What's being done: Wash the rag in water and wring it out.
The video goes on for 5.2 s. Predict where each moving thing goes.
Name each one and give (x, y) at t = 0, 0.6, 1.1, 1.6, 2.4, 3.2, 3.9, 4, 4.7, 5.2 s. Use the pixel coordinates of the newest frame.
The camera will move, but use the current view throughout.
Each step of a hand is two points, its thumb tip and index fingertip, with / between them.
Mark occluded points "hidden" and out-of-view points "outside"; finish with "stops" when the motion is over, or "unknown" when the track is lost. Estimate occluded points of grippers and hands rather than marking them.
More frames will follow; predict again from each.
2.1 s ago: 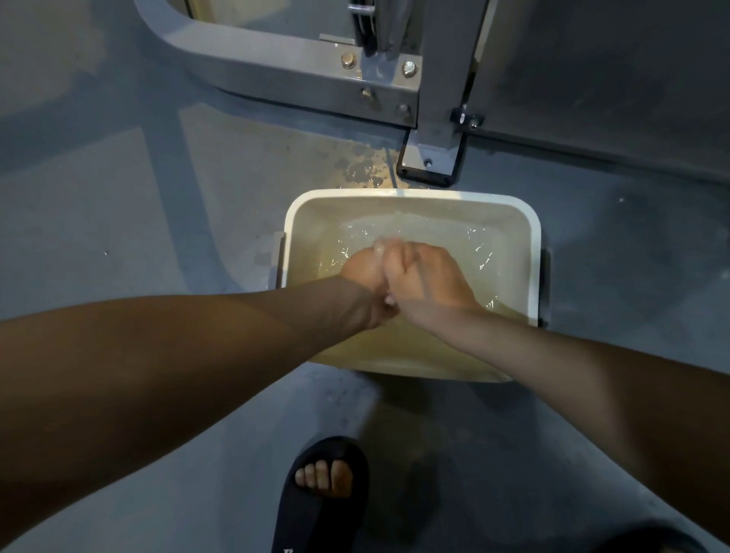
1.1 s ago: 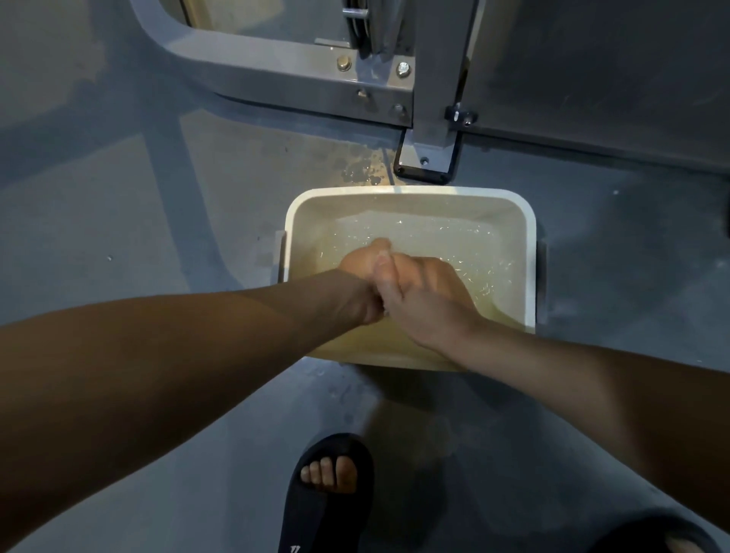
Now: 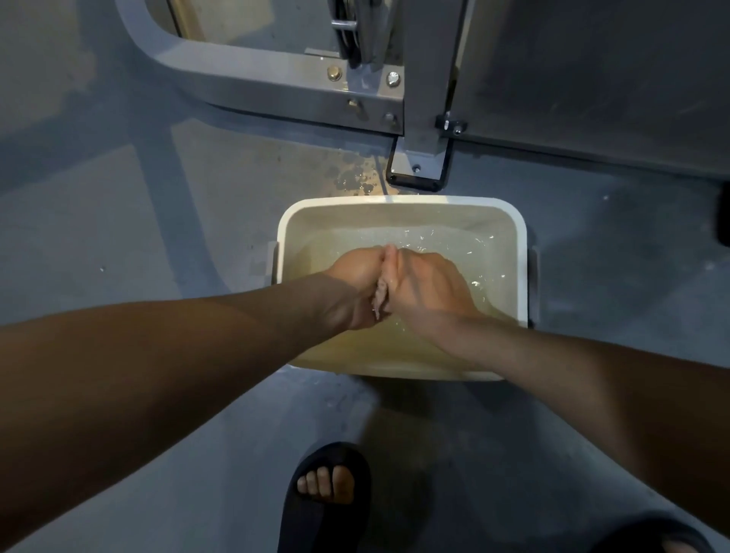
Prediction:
small pale pink rag: (380, 295) (380, 313) (407, 275) (372, 307) hidden (372, 312) (401, 270) (402, 272) (412, 304) (398, 265)
left hand: (387, 262)/(385, 280) (384, 279)/(392, 281) (367, 243)/(377, 257) (385, 267)/(391, 275) (385, 267)/(390, 285) (378, 264)/(386, 285) (395, 266)/(386, 251) (394, 262)/(384, 256) (370, 292)/(388, 271) (383, 271)/(376, 277)
right hand: (394, 241)/(395, 278) (378, 255)/(383, 292) (435, 252)/(457, 255) (376, 253)/(374, 279) (371, 250)/(374, 277) (379, 241)/(380, 282) (415, 259)/(397, 271) (408, 263)/(383, 273) (388, 309)/(386, 307) (404, 266)/(404, 270)

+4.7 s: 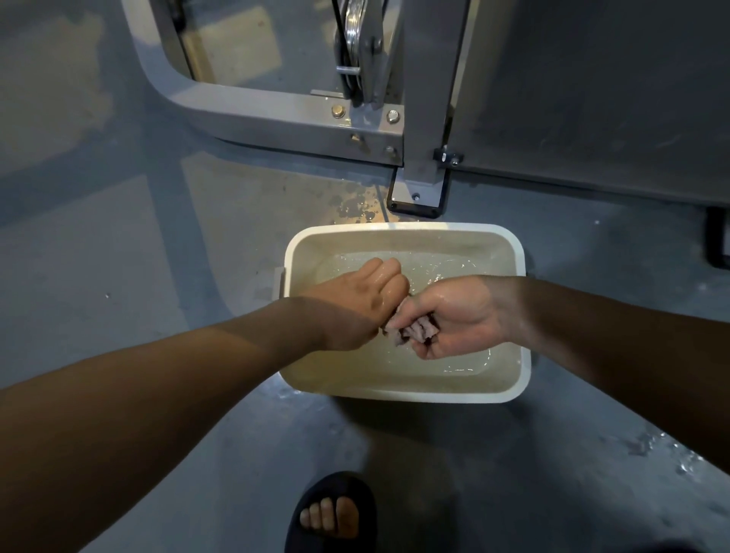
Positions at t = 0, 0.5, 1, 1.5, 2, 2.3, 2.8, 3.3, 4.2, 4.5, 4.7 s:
small pale pink rag: (415, 326) (401, 289) (406, 294) (416, 285) (409, 288) (410, 287) (411, 287) (410, 280) (410, 301) (410, 309) (418, 317)
left hand: (374, 315)/(391, 295) (387, 295)/(379, 300) (410, 309)/(404, 269) (406, 275)/(418, 240) (394, 282)/(377, 290) (408, 335)/(399, 322) (407, 291)/(401, 256) (394, 267)/(384, 272) (431, 350)/(398, 322) (403, 343)/(396, 351) (395, 332)/(380, 330)
right hand: (392, 332)/(391, 330) (407, 289)/(407, 293) (420, 320)/(431, 312) (388, 311)/(425, 296) (406, 284)/(429, 302) (402, 277)/(408, 287) (425, 312)/(440, 307) (405, 287)/(431, 301) (388, 255)/(425, 272) (409, 295)/(413, 302) (432, 317)/(427, 306)

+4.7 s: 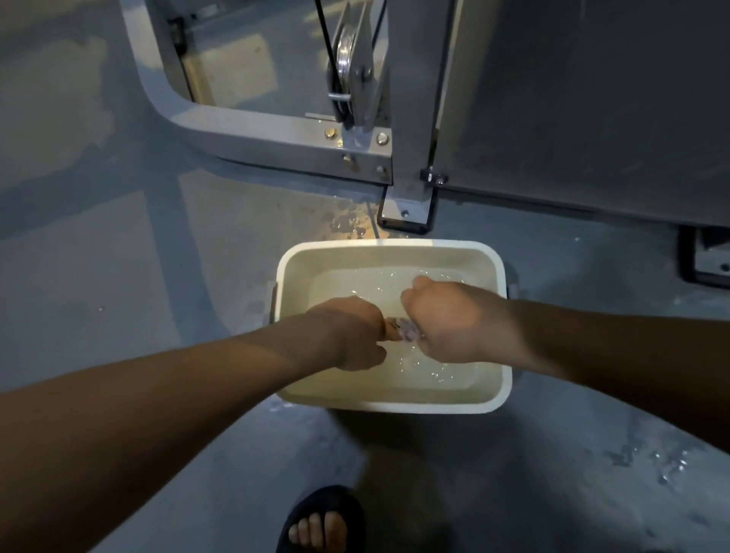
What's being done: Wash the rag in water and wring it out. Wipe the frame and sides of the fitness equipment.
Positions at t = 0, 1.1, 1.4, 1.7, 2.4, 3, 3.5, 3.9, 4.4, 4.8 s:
small pale pink rag: (405, 330) (548, 306) hidden hidden hidden hidden hidden hidden hidden hidden
left hand: (383, 345)/(368, 343) (516, 294)/(514, 231) unknown
right hand: (419, 330)/(414, 319) (590, 270)/(593, 294) outside unknown

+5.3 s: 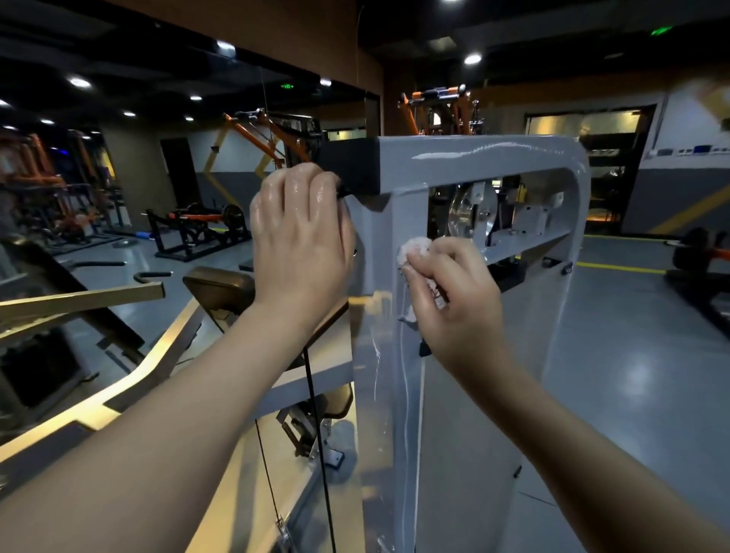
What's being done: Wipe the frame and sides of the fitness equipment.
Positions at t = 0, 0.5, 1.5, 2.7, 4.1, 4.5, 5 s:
small pale pink rag: (416, 262) (413, 266) (413, 248) (407, 291) (470, 403) (443, 386) (443, 316)
left hand: (333, 205)/(324, 186) (335, 202)/(312, 173) (341, 197)/(301, 214) (341, 197)/(301, 214) (438, 396)/(444, 375) (424, 372)/(424, 377) (372, 348)/(400, 316)
right hand: (419, 264)/(416, 259) (411, 272)/(406, 266) (417, 257)/(412, 246) (416, 295)/(409, 297) (480, 383)/(459, 357) (445, 378)/(441, 374) (445, 324)/(443, 284)

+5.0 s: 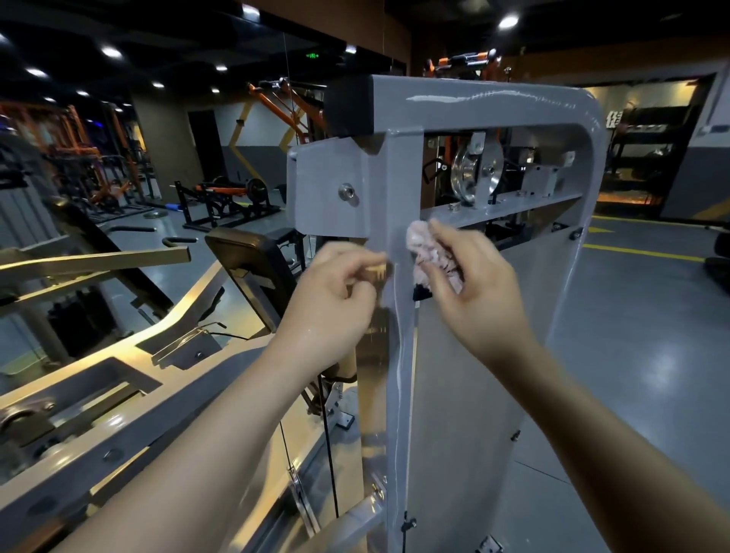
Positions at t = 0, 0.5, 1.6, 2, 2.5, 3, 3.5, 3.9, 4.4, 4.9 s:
small pale pink rag: (431, 255) (407, 256) (403, 248) (397, 225) (399, 254) (399, 287) (397, 277) (399, 315) (397, 318) (404, 348)
left hand: (362, 279)/(390, 252) (361, 293)/(372, 210) (347, 282)/(363, 214) (351, 284)/(364, 215) (353, 282)/(365, 212) (346, 284)/(363, 214) (358, 284)/(364, 215) (367, 287)/(370, 219) (386, 287)/(370, 219) (406, 309)/(369, 219)
right hand: (432, 263)/(433, 225) (410, 254)/(409, 254) (408, 249)/(403, 234) (408, 228)/(400, 207) (406, 265)/(414, 231) (415, 292)/(413, 274) (411, 280)/(412, 266) (415, 319)/(405, 320) (411, 331)/(407, 323) (414, 356)/(411, 360)

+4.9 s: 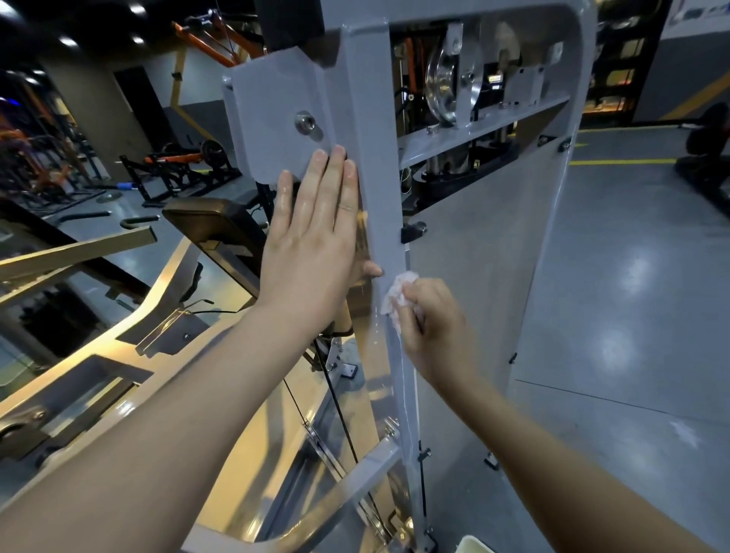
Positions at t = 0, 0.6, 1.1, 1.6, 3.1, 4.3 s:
small pale pink rag: (399, 295) (399, 306) (404, 294) (401, 319) (447, 404) (432, 446)
left hand: (396, 254)/(338, 154) (398, 254)/(338, 153) (381, 279)/(351, 197) (388, 291)/(351, 204) (403, 398)/(398, 408) (409, 425)/(417, 413)
right hand: (411, 302)/(408, 307) (409, 304)/(406, 314) (412, 293)/(411, 298) (408, 318)/(411, 330) (489, 371)/(489, 382) (450, 442)/(455, 440)

